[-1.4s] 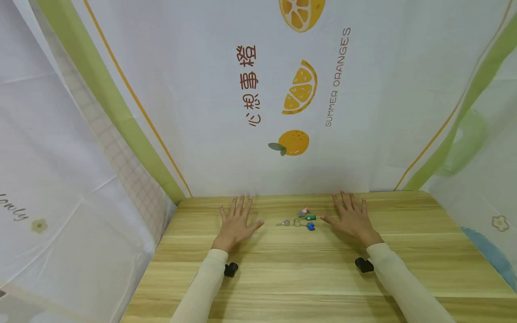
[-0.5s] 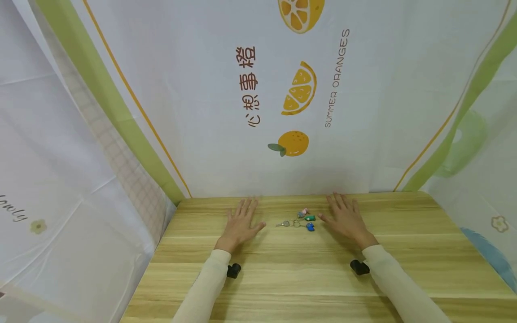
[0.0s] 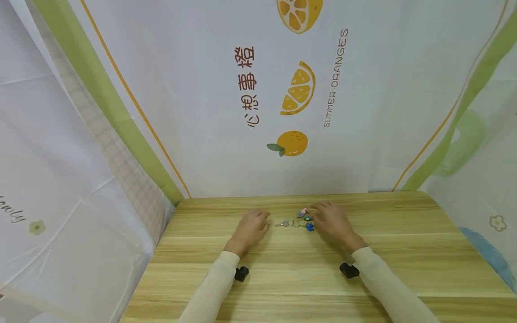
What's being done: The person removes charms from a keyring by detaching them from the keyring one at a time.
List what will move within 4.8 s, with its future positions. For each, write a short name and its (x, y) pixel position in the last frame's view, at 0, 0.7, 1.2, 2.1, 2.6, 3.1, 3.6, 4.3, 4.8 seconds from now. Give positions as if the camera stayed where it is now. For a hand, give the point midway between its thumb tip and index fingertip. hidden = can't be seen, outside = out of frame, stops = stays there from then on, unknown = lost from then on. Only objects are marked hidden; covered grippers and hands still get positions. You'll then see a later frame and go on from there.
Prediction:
blue charm with small ring: (309, 227) hidden hidden hidden hidden (294, 226) (294, 222) (293, 224) (294, 227)
left hand: (266, 219) (286, 225) (289, 229) (287, 229) (286, 225) (286, 218) stops
right hand: (308, 212) (294, 226) (293, 227) (295, 225) (294, 221) (294, 216) stops

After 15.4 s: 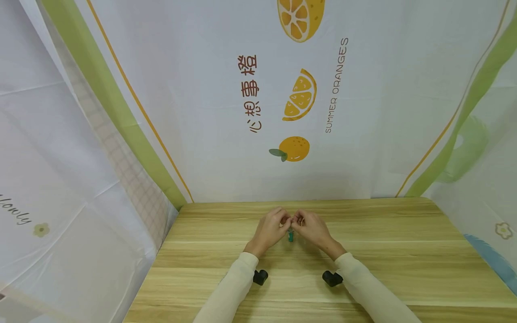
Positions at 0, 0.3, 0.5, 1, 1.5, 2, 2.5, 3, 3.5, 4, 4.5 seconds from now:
blue charm with small ring: hidden hidden hidden (293, 223) (299, 222) (307, 219) (315, 218) (322, 215) (330, 212) (337, 212) (345, 214)
right hand: (290, 224) (289, 225) (290, 225) (294, 220) (299, 217) (306, 214) (314, 209) (322, 205) (331, 203) (338, 203) (346, 204)

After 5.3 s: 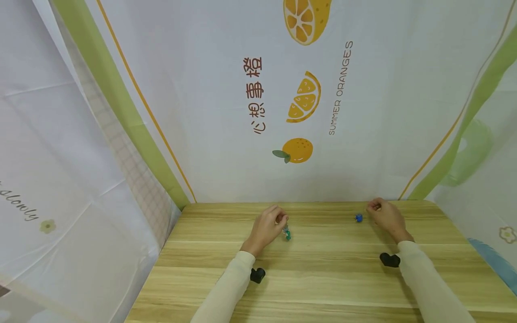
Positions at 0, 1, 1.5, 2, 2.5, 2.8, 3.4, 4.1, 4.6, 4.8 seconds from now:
right hand: (365, 208) (376, 218) (376, 218) (360, 214) (325, 212) (308, 215) (290, 222) (291, 224) (294, 221) (294, 219)

